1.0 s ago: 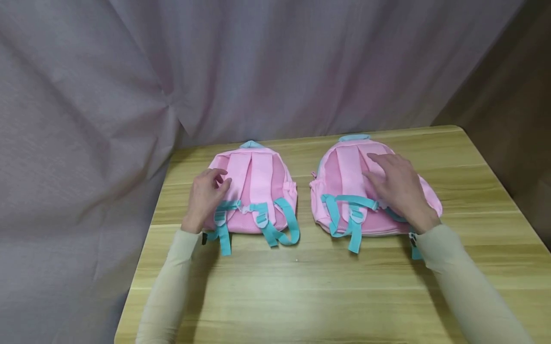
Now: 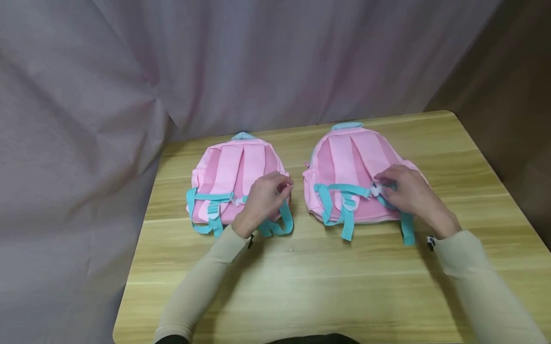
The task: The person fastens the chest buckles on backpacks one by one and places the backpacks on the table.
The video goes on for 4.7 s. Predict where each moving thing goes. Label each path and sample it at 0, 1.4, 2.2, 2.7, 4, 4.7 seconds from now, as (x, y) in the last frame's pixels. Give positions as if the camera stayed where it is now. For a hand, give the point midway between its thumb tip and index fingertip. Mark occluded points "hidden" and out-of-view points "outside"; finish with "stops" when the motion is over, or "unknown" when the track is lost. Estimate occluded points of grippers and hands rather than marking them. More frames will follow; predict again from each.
teal chest strap with pink buckle: (375, 191) (376, 191) (377, 189) (373, 187) (366, 181) (364, 180)
left hand: (300, 186) (377, 195) (375, 195) (375, 191) (368, 181) (365, 180)

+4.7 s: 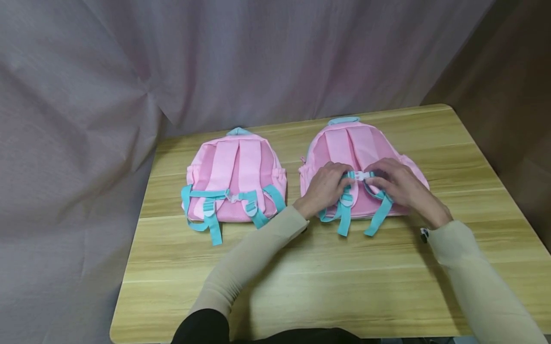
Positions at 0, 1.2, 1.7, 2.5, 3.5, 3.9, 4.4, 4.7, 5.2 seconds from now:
left hand: (362, 177) (366, 178) (367, 184) (365, 182) (334, 181) (296, 185) (263, 187) (251, 187) (243, 192)
right hand: (374, 177) (374, 179) (376, 182) (371, 181) (337, 181) (311, 190) (276, 202) (263, 201) (250, 193)

